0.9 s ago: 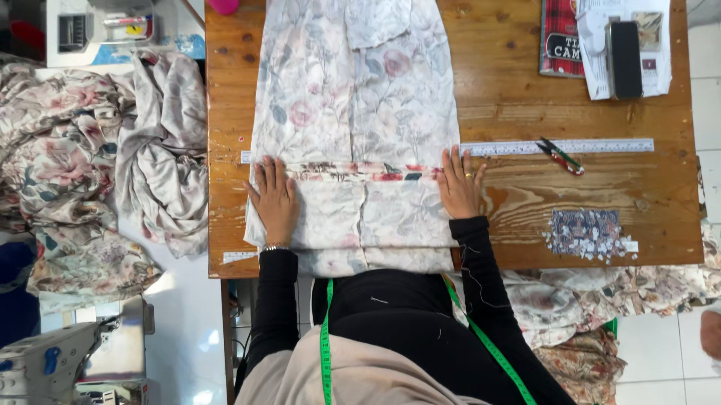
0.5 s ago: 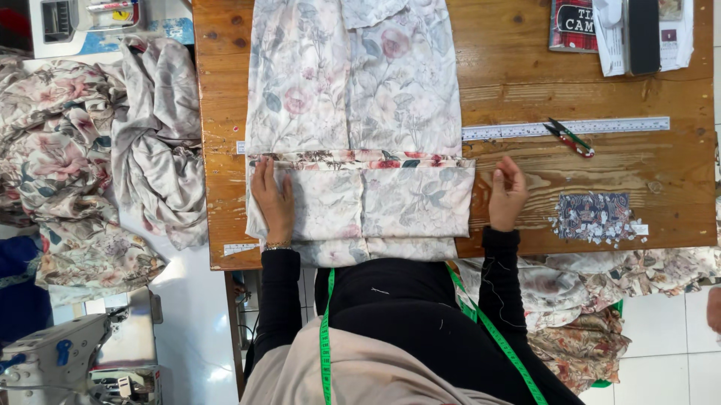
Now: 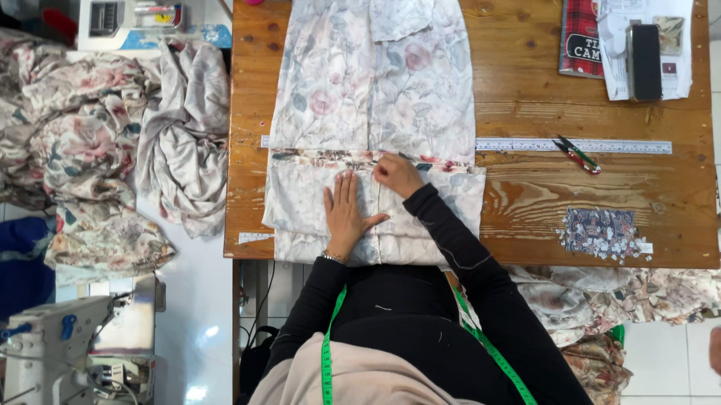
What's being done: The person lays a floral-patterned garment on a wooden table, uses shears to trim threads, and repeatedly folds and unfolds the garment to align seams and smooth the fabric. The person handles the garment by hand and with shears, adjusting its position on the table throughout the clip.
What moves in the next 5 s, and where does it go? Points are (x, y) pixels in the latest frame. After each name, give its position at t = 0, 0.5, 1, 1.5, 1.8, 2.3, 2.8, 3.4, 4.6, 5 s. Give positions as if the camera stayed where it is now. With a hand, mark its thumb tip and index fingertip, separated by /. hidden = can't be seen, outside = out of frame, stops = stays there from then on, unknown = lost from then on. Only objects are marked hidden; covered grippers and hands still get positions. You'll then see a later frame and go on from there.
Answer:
pale floral skirt: (372, 129) (369, 127) (372, 128) (374, 133) (374, 136) (364, 168) (397, 244) (347, 177) (392, 186) (398, 171)
left hand: (394, 215)/(352, 168) (393, 216)/(350, 167) (397, 222)/(352, 169) (397, 228)/(352, 174) (396, 230)/(352, 179) (347, 285)/(345, 280) (410, 309)/(442, 293) (341, 239)/(337, 208) (371, 170)/(380, 148) (294, 86)/(290, 99)
right hand: (367, 174)/(373, 174) (363, 189)/(369, 185) (363, 189)/(368, 186) (363, 164)/(369, 164) (376, 169)/(383, 169) (442, 229)/(443, 222) (389, 246)/(419, 219) (401, 212)/(406, 182) (432, 156)/(432, 150) (532, 88)/(539, 104)

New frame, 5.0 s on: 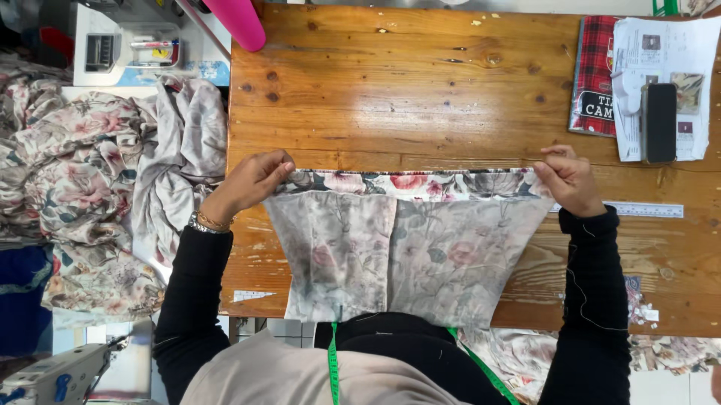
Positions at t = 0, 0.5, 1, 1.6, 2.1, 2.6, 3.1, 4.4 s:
pale floral skirt: (397, 239) (391, 239) (395, 206) (391, 191) (393, 188) (388, 188) (392, 191) (375, 199)
red and green thread shears: (584, 219) (584, 219) (584, 219) (584, 219) (576, 228) (411, 207) (500, 198) (555, 242)
left hand: (289, 167)/(286, 174) (353, 258)/(357, 236) (347, 196)/(343, 168) (379, 225)/(374, 201) (388, 215)/(386, 212) (383, 211)/(380, 208) (277, 216)/(259, 204) (355, 259)/(344, 233)
right hand: (539, 165)/(546, 181) (427, 258)/(435, 230) (431, 195)/(435, 164) (425, 186)/(426, 186) (583, 231)/(591, 229) (406, 216)/(419, 206) (482, 204)/(499, 191) (421, 263)/(430, 233)

